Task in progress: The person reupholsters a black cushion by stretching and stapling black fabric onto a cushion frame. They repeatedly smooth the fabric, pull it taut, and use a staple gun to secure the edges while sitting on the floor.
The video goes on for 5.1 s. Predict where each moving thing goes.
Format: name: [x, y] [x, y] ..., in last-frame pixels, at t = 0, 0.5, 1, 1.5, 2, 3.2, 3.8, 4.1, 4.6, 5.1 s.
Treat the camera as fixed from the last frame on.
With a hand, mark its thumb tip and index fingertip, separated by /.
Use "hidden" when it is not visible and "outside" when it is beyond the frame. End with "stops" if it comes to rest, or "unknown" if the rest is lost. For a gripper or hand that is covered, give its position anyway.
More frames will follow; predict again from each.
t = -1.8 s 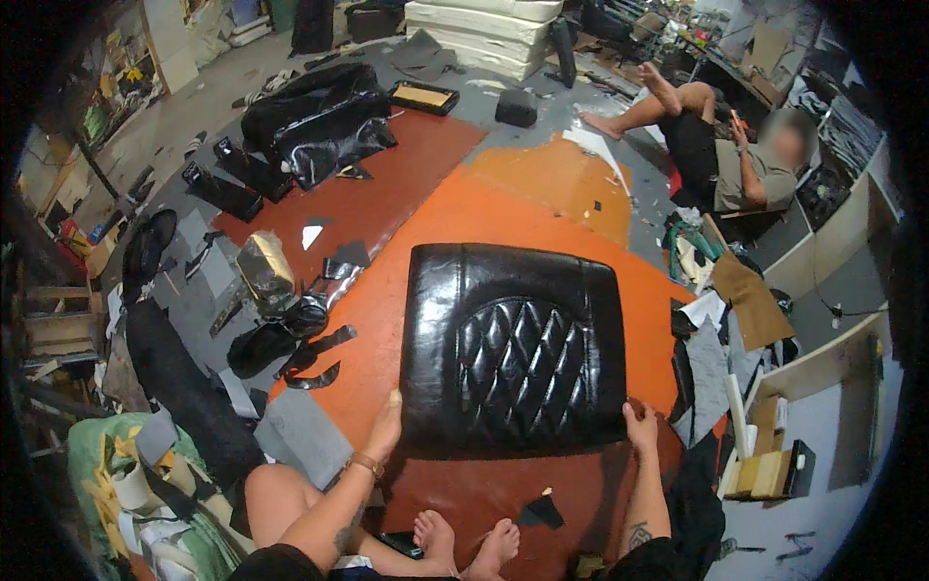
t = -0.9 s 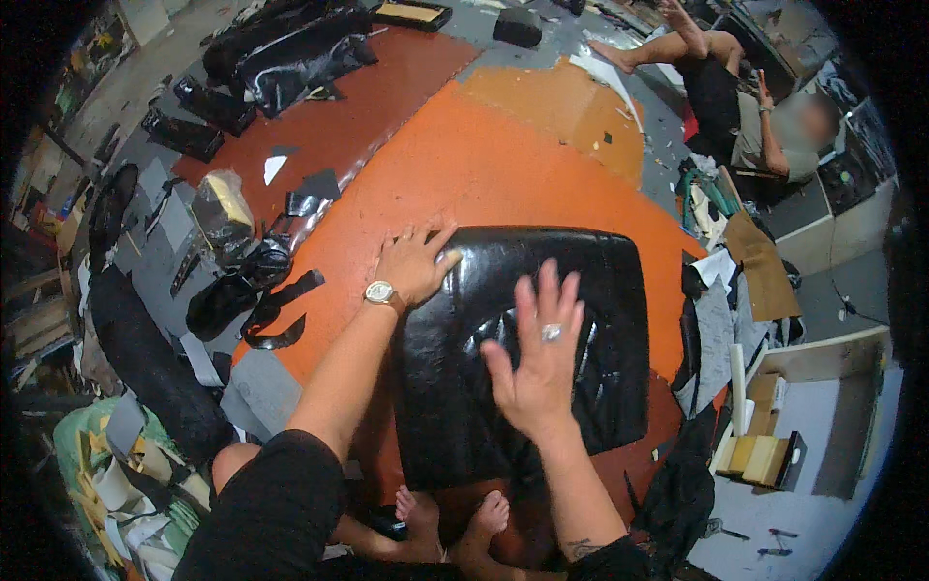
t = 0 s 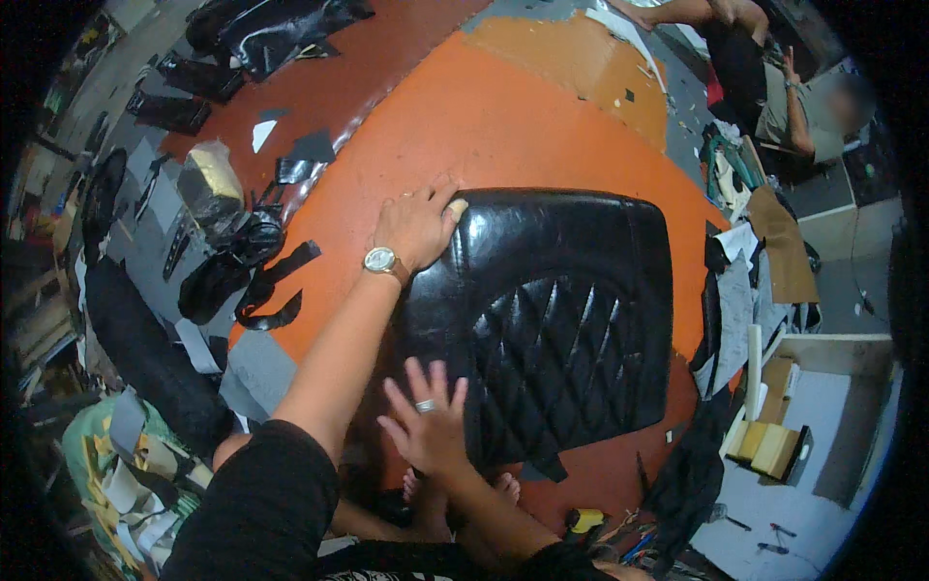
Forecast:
black leather cushion: [537, 322] [550, 332] [551, 324] [589, 332] [612, 347] [787, 550] hidden hidden [714, 557] outside
left hand: [457, 206]/[452, 184] [456, 205]/[451, 185] [454, 204]/[451, 183] [438, 177]/[416, 197] [381, 209]/[383, 197] [541, 328]/[512, 172] outside outside/[742, 563] [450, 411]/[450, 395] [241, 412]/[220, 392]
right hand: [388, 417]/[398, 379] [412, 439]/[426, 399] [385, 448]/[398, 412] [390, 418]/[402, 381] [384, 415]/[397, 375] [572, 407]/[583, 389] outside/[702, 548] [667, 478]/[773, 400] [716, 428]/[700, 417] [663, 481]/[669, 475]

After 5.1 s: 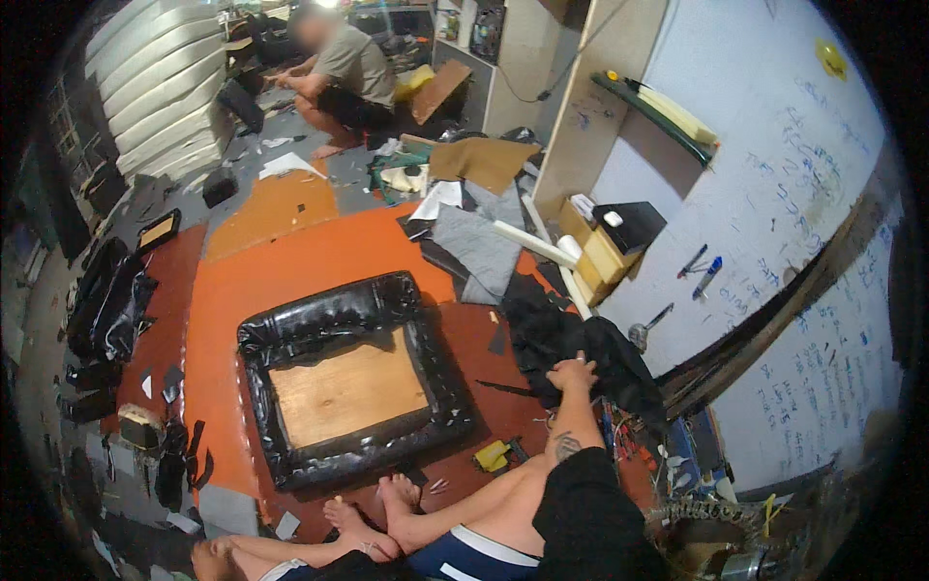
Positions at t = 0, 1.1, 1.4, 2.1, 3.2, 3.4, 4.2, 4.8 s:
black backing fabric: [578, 346] [253, 383] [207, 455] [238, 425] [366, 424] [367, 421] [349, 394] [356, 393]
yellow staple gun: [498, 456] [498, 456] [498, 456] [498, 456] [498, 456] [498, 456] [498, 456] [523, 337]
left hand: [223, 542]/[208, 541] [170, 491]/[196, 468] unknown
right hand: [550, 376]/[556, 368] [347, 445]/[328, 406] [393, 428]/[378, 421] [365, 271]/[342, 261] [454, 379]/[465, 381] [451, 380]/[455, 363] [563, 454]/[573, 439] [528, 367]/[536, 348]

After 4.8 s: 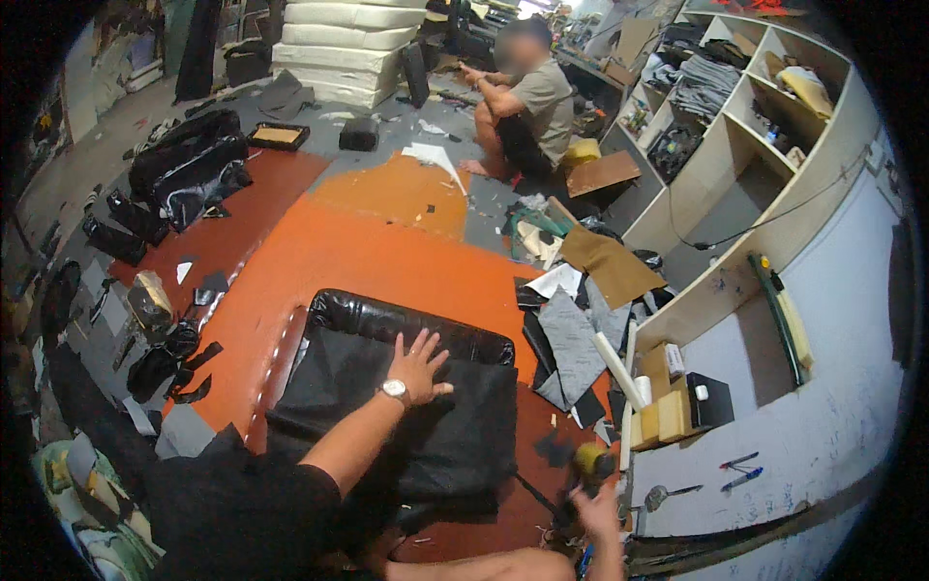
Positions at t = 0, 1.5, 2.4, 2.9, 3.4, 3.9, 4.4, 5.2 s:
black leather cushion: [402, 395] [402, 395] [402, 395] [396, 373] [376, 344] [379, 352] stops
black backing fabric: [399, 421] [384, 439] [386, 432] [369, 388] [349, 358] [344, 359] [343, 395] [328, 399]
yellow staple gun: [591, 465] [404, 337] [559, 516] [541, 537] stops
scissors: [564, 539] [564, 539] [564, 539] [564, 539] [564, 539] [564, 539] [545, 538] [405, 492]
left hand: [452, 390]/[444, 352] [360, 404]/[345, 338] [299, 465]/[291, 486] [274, 396]/[265, 383] [274, 422]/[267, 372] [272, 509]/[283, 502] [335, 496]/[327, 478] [351, 519]/[376, 498]
right hand: [573, 487]/[586, 473] [410, 364]/[436, 366] [535, 513]/[556, 522] [463, 464]/[455, 466] [557, 522]/[565, 507] [500, 515]/[499, 529] [544, 533]/[541, 538] [382, 503]/[400, 491]

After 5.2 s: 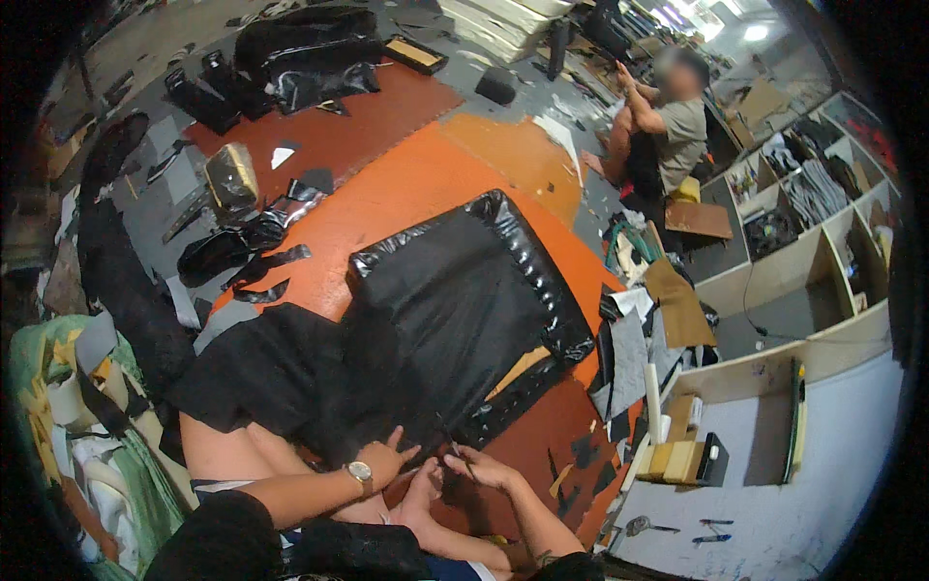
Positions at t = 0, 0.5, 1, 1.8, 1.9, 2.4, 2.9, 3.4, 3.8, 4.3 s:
black leather cushion: [467, 312] [467, 312] [467, 312] [467, 312] [467, 312] [467, 312] [467, 312] [466, 338] [467, 336] [501, 365]
black backing fabric: [414, 341] [402, 343] [405, 328] [464, 305] [464, 305] [456, 308] [459, 308] [454, 347] [463, 351] [568, 386]
scissors: [456, 453] [439, 409] [414, 378] [429, 330] [552, 488] stops
left hand: [390, 464]/[421, 449] [381, 471]/[399, 463] [337, 488]/[376, 469] [131, 466]/[128, 450] [135, 466]/[130, 440] [341, 276]/[328, 296] [368, 216]/[358, 215] [340, 328]/[328, 323] [323, 300]/[330, 309] [367, 237]/[372, 260]
right hand: [439, 460]/[448, 449] [424, 432]/[436, 424] [393, 392]/[409, 404] [414, 361]/[432, 345] [480, 386]/[498, 381] [487, 432]/[474, 446] [450, 419]/[452, 428] [515, 442]/[504, 446] [525, 442]/[509, 452] [612, 420]/[590, 430]

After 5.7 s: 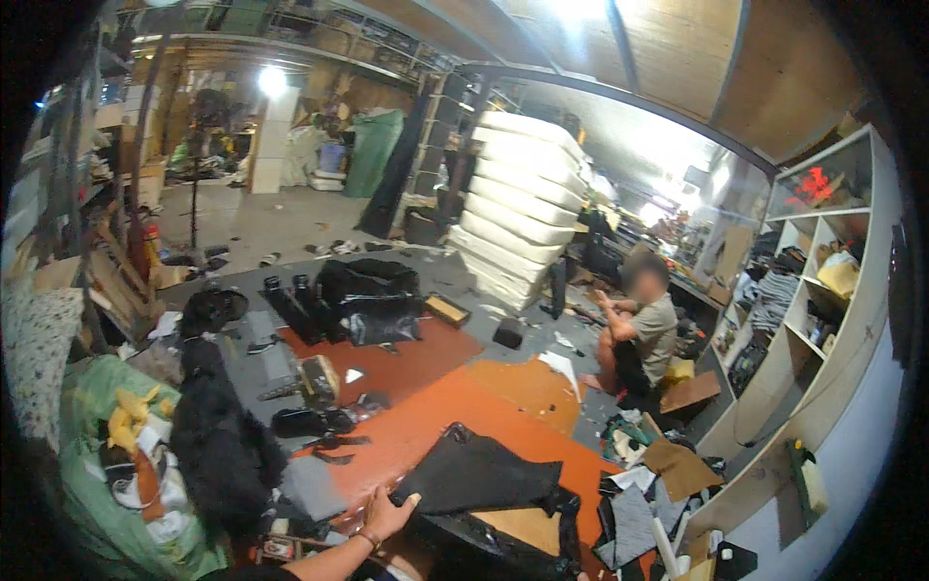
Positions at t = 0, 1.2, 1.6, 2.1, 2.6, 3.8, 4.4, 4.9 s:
black leather cushion: [486, 508] [471, 518] [470, 524] [474, 523] stops
black backing fabric: [472, 472] [468, 477] [465, 491] [475, 528] [479, 523] [486, 512] stops
left hand: [418, 501]/[387, 485] [364, 511]/[357, 497] [357, 512]/[348, 495] [363, 507]/[358, 486] [447, 507]/[451, 475] [373, 491]/[394, 489] [352, 496]/[382, 500] [363, 496]/[380, 498]
right hand: [581, 568]/[584, 568] [455, 515]/[472, 498] [451, 497]/[467, 486] outside outside/[483, 574] outside/[538, 576] outside outside/[527, 580]

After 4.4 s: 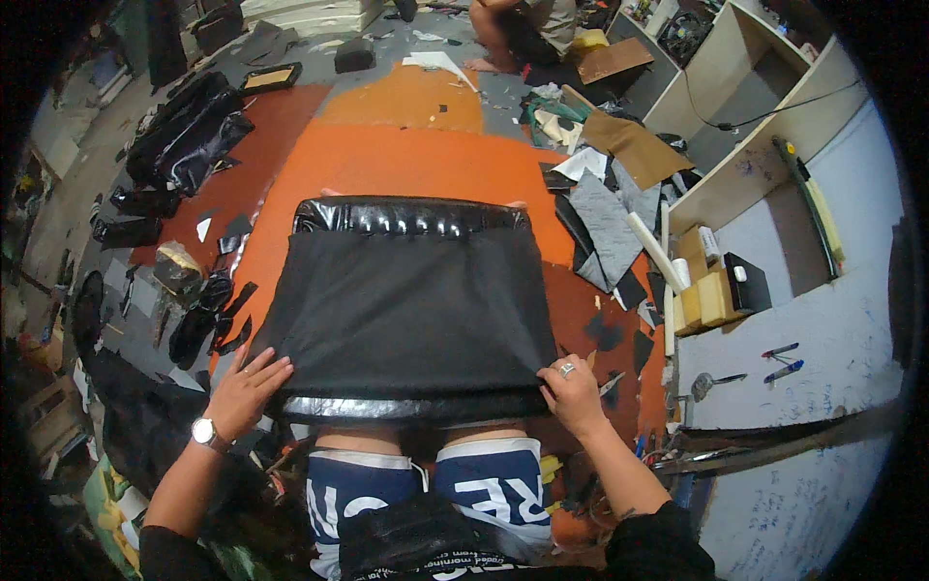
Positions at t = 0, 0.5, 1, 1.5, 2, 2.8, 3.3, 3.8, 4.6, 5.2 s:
black backing fabric: [409, 312] [406, 310] [404, 312] [406, 311] [409, 316] [401, 313] [403, 315] [398, 313] [375, 315] [363, 317]
yellow staple gun: [550, 471] [550, 471] [550, 471] [550, 471] [550, 471] [551, 467] [551, 465] [611, 403] [484, 374] [403, 369]
left hand: [261, 392]/[289, 370] [269, 381]/[286, 369] [268, 385]/[282, 372] [423, 371]/[402, 318] [326, 402]/[340, 344] [408, 387]/[386, 331] [473, 451]/[476, 388] [471, 451]/[485, 393] [355, 434]/[331, 373] [343, 438]/[313, 380]
right hand: [546, 385]/[537, 369] [547, 388]/[517, 375] [541, 389]/[519, 373] [542, 401]/[519, 376] [534, 397]/[517, 369] [526, 409]/[500, 387] [542, 483]/[549, 483] [596, 421]/[603, 406] [505, 400]/[519, 383] [434, 395]/[453, 377]

